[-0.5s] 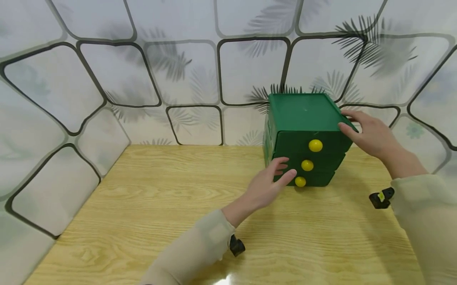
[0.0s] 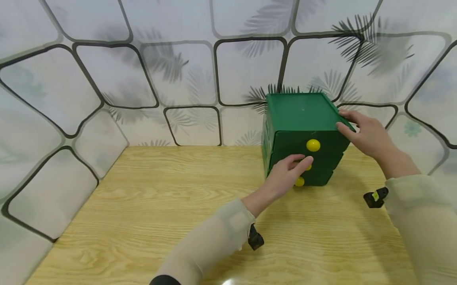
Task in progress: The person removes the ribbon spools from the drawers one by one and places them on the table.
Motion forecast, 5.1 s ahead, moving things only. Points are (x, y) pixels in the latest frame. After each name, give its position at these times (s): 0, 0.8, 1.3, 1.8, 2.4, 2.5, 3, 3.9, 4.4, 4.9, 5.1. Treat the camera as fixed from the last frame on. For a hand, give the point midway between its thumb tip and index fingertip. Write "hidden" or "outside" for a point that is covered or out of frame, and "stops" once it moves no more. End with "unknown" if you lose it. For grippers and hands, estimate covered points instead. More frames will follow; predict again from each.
green drawer with yellow knob: (313, 142) (312, 140) (313, 140) (313, 140) (315, 144) (316, 145) (318, 150) (322, 164) (324, 169) (326, 172) (326, 172)
cream ribbon spool: hidden hidden hidden hidden hidden hidden (292, 138) (295, 148) (297, 154) (299, 159) (299, 159)
pink ribbon spool: hidden hidden hidden hidden hidden hidden (322, 139) (330, 150) (333, 157) (335, 162) (335, 162)
left hand: (308, 158) (317, 149) (317, 147) (318, 149) (320, 154) (320, 156) (323, 163) (332, 185) (336, 197) (339, 205) (336, 207)

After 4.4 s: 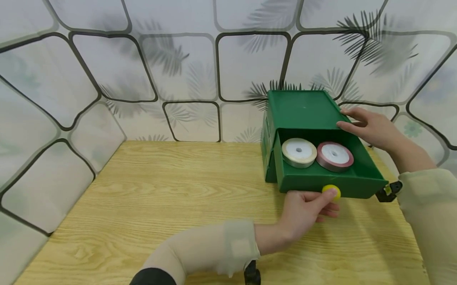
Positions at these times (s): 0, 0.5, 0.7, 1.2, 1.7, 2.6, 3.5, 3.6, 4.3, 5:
cream ribbon spool: (299, 152) (301, 157) (301, 157) (301, 157) (301, 157) (301, 157) (301, 157) (301, 157) (303, 159) (303, 164)
left hand: (337, 196) (340, 204) (337, 206) (296, 214) (262, 169) (302, 138) (320, 155) (318, 157) (310, 162) (309, 167)

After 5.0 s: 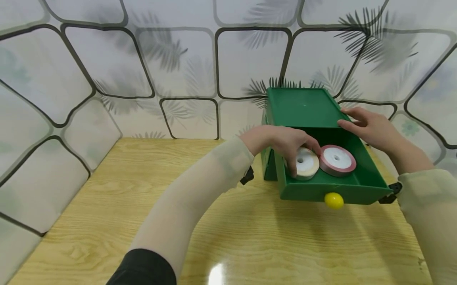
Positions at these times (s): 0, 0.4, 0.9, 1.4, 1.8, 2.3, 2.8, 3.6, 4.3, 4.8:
cream ribbon spool: (303, 163) (304, 163) (304, 163) (306, 155) (304, 146) (290, 131) (256, 131) (218, 147) (182, 155) (174, 160)
left hand: (309, 166) (308, 166) (308, 165) (311, 157) (310, 147) (294, 133) (259, 133) (219, 148) (186, 154) (176, 157)

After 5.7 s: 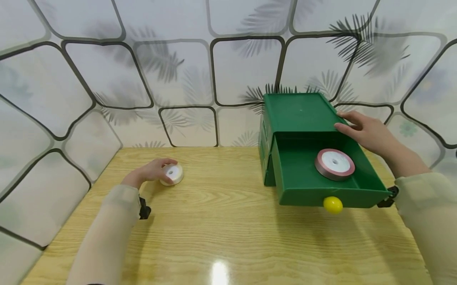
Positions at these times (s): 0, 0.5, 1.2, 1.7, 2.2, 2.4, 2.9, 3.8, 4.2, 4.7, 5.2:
left hand: (176, 172) (186, 158) (225, 143) (266, 142) (301, 140) (311, 145) (325, 153) (337, 159) (336, 163) stops

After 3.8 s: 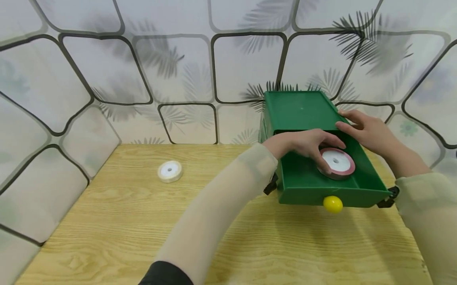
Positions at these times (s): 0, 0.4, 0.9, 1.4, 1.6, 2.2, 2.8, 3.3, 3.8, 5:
pink ribbon spool: (336, 163) (336, 166) (337, 168) (334, 166) (336, 164) (331, 154) (309, 139) (274, 132) (252, 141) (210, 152)
left hand: (338, 159) (337, 163) (336, 165) (334, 164) (335, 162) (330, 152) (308, 137) (274, 131) (251, 140) (211, 152)

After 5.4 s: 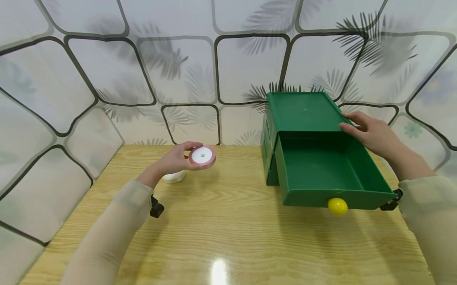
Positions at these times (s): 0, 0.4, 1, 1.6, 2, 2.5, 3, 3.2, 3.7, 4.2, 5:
pink ribbon spool: (202, 157) (198, 163) (198, 169) stops
left hand: (203, 156) (199, 162) (199, 167) (199, 169) (208, 161) (233, 159) (260, 190) (274, 202) (301, 220) (324, 221) (347, 215)

